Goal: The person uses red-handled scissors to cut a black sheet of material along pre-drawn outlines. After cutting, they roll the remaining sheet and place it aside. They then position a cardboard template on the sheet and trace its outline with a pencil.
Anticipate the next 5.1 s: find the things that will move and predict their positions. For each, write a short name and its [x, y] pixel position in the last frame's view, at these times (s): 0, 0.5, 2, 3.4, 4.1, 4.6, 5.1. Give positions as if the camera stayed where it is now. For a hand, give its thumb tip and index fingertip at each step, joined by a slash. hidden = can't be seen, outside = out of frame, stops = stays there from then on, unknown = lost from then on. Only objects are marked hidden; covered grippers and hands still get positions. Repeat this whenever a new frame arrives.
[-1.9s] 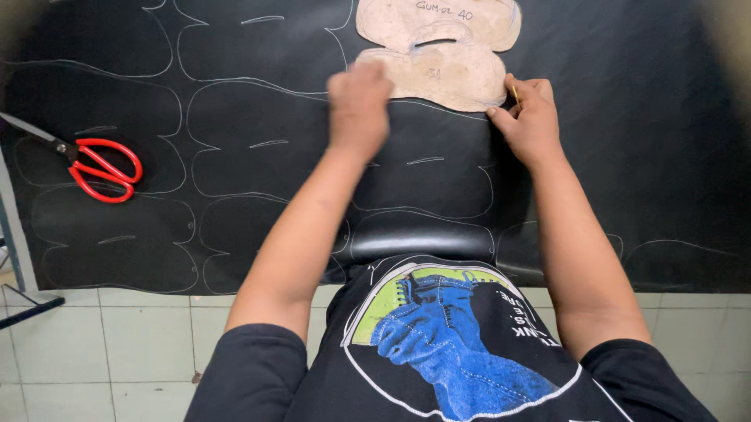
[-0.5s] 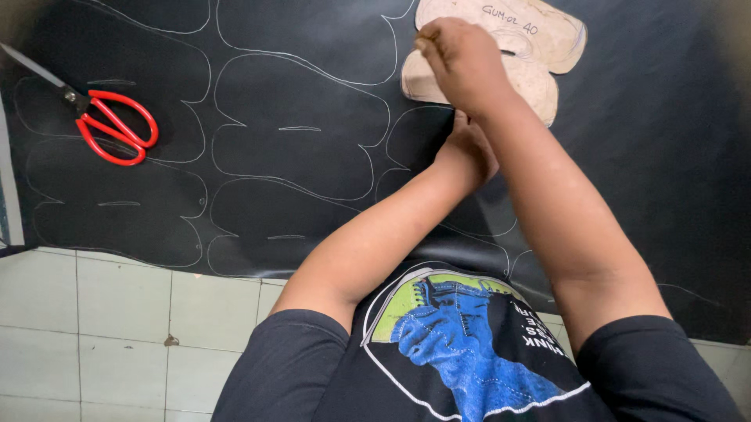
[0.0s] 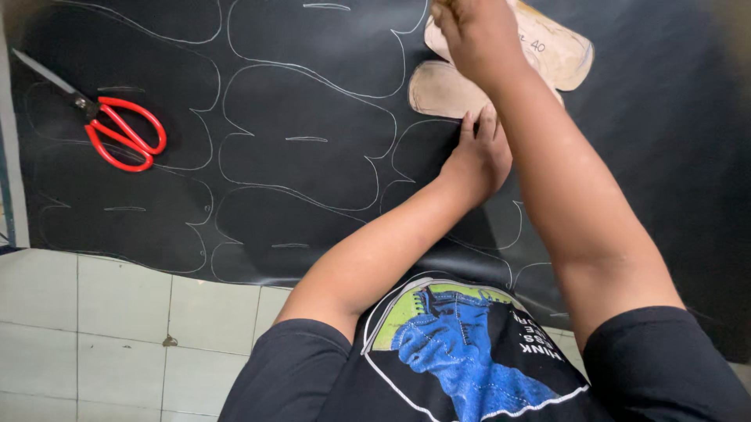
tan cardboard template: [499, 63] [497, 71] [501, 72] [503, 77] [541, 131] [612, 196] [578, 194]
thin yellow pencil: [492, 37] [561, 16] [472, 119] hidden hidden hidden [636, 252]
left hand: [502, 154]/[505, 123] [500, 154]/[502, 127] [502, 75]/[501, 105] [487, 135]/[495, 127] [461, 225]/[483, 198] [451, 242]/[465, 201] [470, 234]/[468, 213]

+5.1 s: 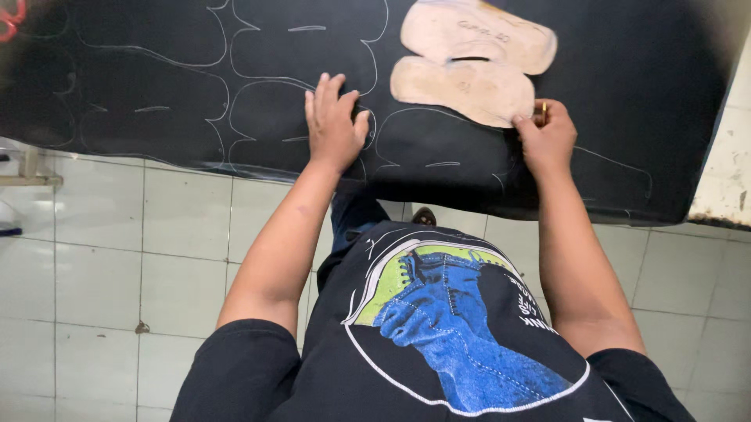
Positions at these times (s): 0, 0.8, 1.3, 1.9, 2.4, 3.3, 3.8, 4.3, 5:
tan cardboard template: [472, 61] [475, 60] [475, 61] [476, 61] [476, 61] [476, 63] [481, 64] [488, 62] [500, 53]
thin yellow pencil: [544, 111] [554, 117] [551, 119] [554, 119] hidden hidden hidden [411, 57] [502, 56]
left hand: [367, 116]/[359, 92] [398, 106]/[395, 74] [399, 106]/[396, 77] [398, 105]/[395, 78] [400, 104]/[396, 79] [476, 147]/[481, 116] [482, 153]/[491, 135] [485, 149]/[495, 136] [494, 127]/[494, 104]
right hand: [519, 116]/[534, 106] [527, 122]/[540, 108] [526, 125]/[540, 105] [527, 124]/[542, 106] [527, 125]/[541, 106] [469, 74]/[468, 72] [439, 96]/[442, 96] [408, 58]/[410, 58] outside

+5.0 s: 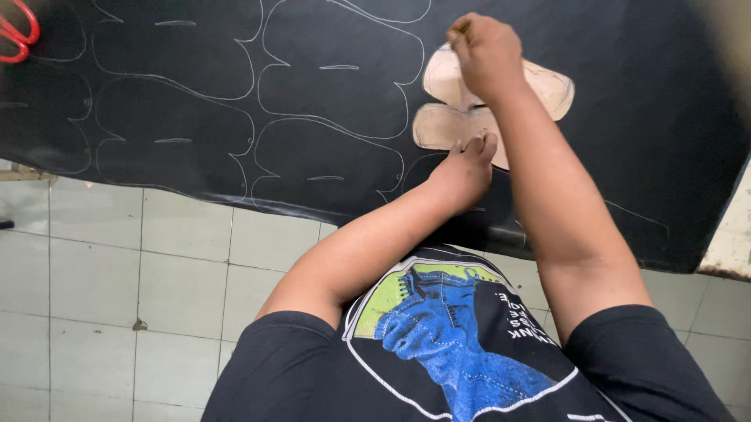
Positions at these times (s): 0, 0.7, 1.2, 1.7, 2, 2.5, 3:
tan cardboard template: [493, 105] [481, 110] stops
thin yellow pencil: [494, 114] [567, 114] [542, 160] [502, 168] [455, 160] [477, 113] [485, 112]
left hand: [485, 170]/[486, 148] [466, 174]/[471, 151] [463, 162]/[468, 155] [480, 129]/[477, 141] [475, 136]/[471, 148] [455, 158]/[471, 152] [452, 163]/[470, 153]
right hand: [448, 29]/[452, 29] [564, 110]/[564, 109] [545, 159]/[543, 158] [496, 168]/[498, 165] [458, 165]/[456, 158] [489, 113]/[483, 113] [493, 113]/[492, 111]

